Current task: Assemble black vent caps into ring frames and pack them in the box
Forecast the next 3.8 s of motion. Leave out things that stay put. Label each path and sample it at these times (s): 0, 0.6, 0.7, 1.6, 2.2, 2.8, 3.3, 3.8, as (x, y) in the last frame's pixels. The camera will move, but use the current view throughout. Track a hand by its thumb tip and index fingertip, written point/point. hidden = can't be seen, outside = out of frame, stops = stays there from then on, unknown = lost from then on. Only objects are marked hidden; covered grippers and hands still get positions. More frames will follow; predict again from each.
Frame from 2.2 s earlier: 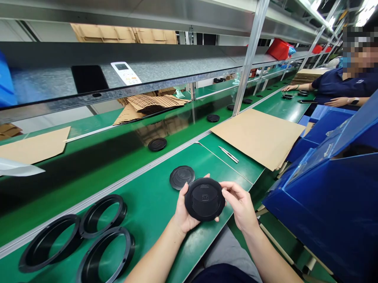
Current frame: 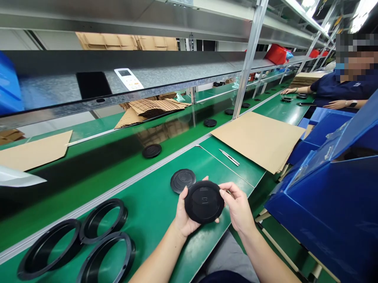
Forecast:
left hand: (189, 186)/(207, 179) (189, 185)/(207, 179) (189, 185)/(207, 179) (190, 185)/(209, 179) (191, 190)/(206, 180) (191, 189)/(203, 178) (188, 189)/(202, 178) (187, 195)/(200, 179)
right hand: (220, 190)/(218, 190) (219, 190)/(218, 191) (220, 190)/(217, 190) (225, 183)/(220, 192) (221, 187)/(217, 190) (218, 189)/(216, 188) (223, 182)/(216, 186) (226, 181)/(216, 186)

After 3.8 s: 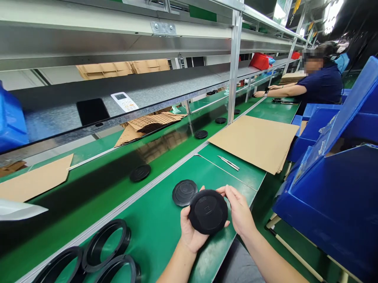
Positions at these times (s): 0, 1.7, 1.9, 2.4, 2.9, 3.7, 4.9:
round black vent cap: (209, 211) hidden (251, 148) stops
round black vent cap: (140, 173) (128, 186) (134, 202) (171, 242) (174, 245) (173, 242) (110, 242)
right hand: (225, 188)/(217, 195) (129, 182)/(135, 184) (143, 201)/(156, 198) (191, 225)/(191, 225) (184, 232)/(175, 230) (186, 223)/(177, 225) (112, 257)/(105, 222)

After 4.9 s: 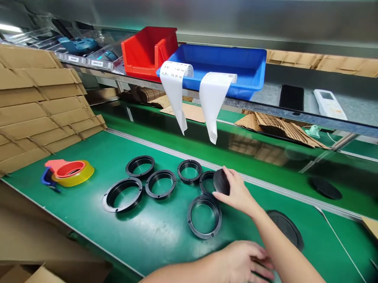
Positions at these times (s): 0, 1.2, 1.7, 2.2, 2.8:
round black vent cap: (221, 183) (229, 183) stops
round black vent cap: (325, 188) (325, 188) (314, 178) (306, 191) (266, 259)
small black ring frame: (210, 183) (228, 189) stops
left hand: (261, 256)/(268, 257) (262, 253)/(262, 251) unknown
right hand: (218, 192)/(226, 169) (239, 182)/(241, 173) (326, 179)/(324, 182) (309, 202)/(311, 208) outside

